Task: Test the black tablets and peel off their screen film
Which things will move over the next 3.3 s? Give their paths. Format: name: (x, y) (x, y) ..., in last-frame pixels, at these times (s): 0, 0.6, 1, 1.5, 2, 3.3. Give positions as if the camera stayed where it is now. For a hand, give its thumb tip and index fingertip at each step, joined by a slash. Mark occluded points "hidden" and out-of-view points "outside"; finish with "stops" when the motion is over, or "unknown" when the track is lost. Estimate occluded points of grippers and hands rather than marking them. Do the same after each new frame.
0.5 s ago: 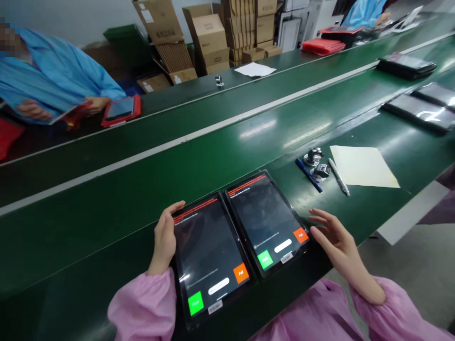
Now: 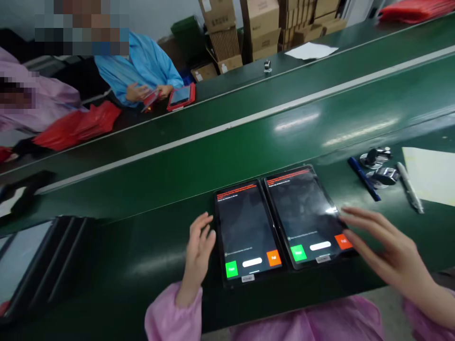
left hand: (212, 229)/(214, 218) (225, 273)/(217, 254) (225, 207)/(223, 194) (222, 204)/(224, 196) (225, 204)/(227, 198) (232, 200)/(217, 184)
right hand: (344, 230)/(334, 220) (311, 263)/(305, 261) (279, 191)/(274, 183) (278, 189)/(273, 188) (276, 187)/(274, 189) (310, 180)/(306, 158)

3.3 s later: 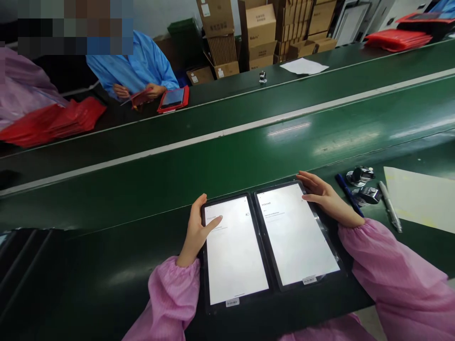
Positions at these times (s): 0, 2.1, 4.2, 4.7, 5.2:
black tablet: (233, 248) hidden (265, 143) stops
black tablet: (297, 233) hidden (365, 118) stops
black tablet: hidden outside (188, 264) (193, 253) (198, 243)
black tablet: hidden outside hidden (301, 237) (301, 237)
clear screen film: hidden hidden (186, 268) (193, 254) (199, 243)
left hand: (220, 214)/(205, 195) outside (187, 320)/(189, 297) unknown
right hand: (299, 196)/(296, 173) outside/(51, 260) unknown

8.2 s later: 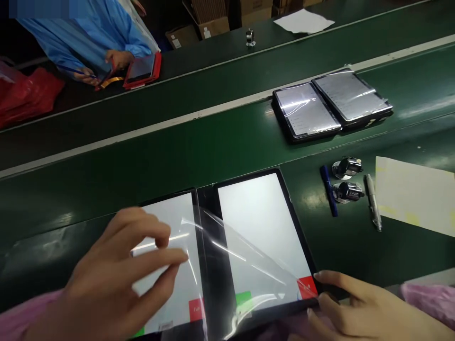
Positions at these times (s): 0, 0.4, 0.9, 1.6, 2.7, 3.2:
black tablet: (167, 265) (167, 265) (167, 265) (167, 265) (167, 265) (199, 253)
clear screen film: (238, 270) (257, 245) (245, 165) (253, 184) (270, 238) (270, 238)
clear screen film: (167, 260) (167, 260) (167, 260) (155, 282) (202, 252) (177, 171)
left hand: (178, 247)/(187, 254) (215, 205)/(226, 188) (189, 196)/(193, 190) (144, 286)/(153, 278) (112, 250)/(129, 226) (128, 205)/(162, 198)
right hand: outside/(305, 334) (271, 234)/(273, 239) (281, 159)/(284, 159) (286, 196)/(294, 197) outside/(205, 339) (168, 159)/(164, 161)

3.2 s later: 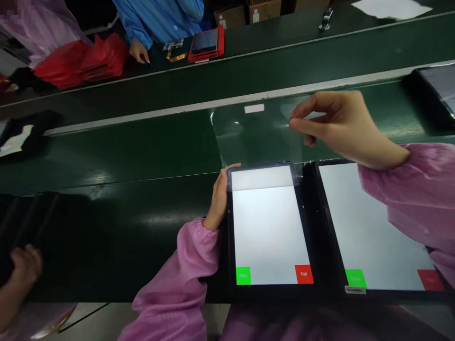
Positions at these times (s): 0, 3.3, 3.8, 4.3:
black tablet: (269, 225) (247, 215) stops
clear screen film: (257, 144) (247, 215) stops

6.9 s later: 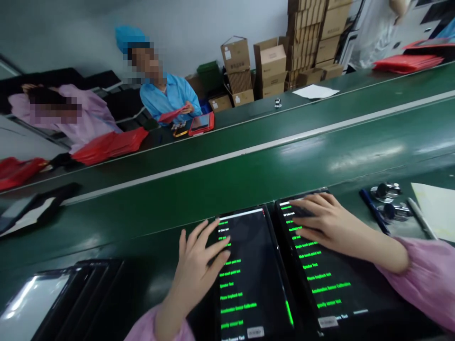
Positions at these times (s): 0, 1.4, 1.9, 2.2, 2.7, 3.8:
black tablet: (252, 277) (252, 277) (252, 277) (252, 277) (252, 277) (229, 178)
black tablet: (331, 260) (331, 260) (334, 251) (336, 249) (337, 248) (282, 165)
left hand: (224, 243)/(229, 232) (214, 247)/(218, 232) (260, 246)/(251, 218) (262, 244)/(253, 218) (251, 252)/(243, 231) (215, 174)/(218, 180)
right hand: (295, 223)/(291, 218) (350, 191)/(344, 181) (331, 196)/(319, 181) (334, 203)/(322, 180) (345, 197)/(334, 188) (291, 152)/(289, 154)

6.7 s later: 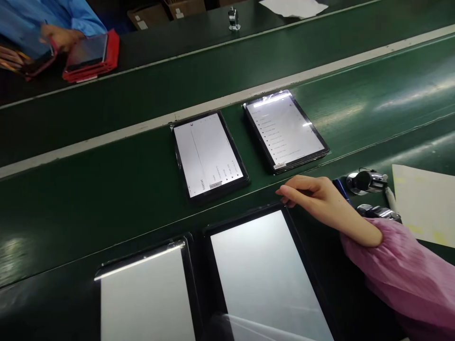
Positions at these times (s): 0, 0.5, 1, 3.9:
right hand: (278, 190)/(281, 205) (320, 201)/(316, 210) outside unknown

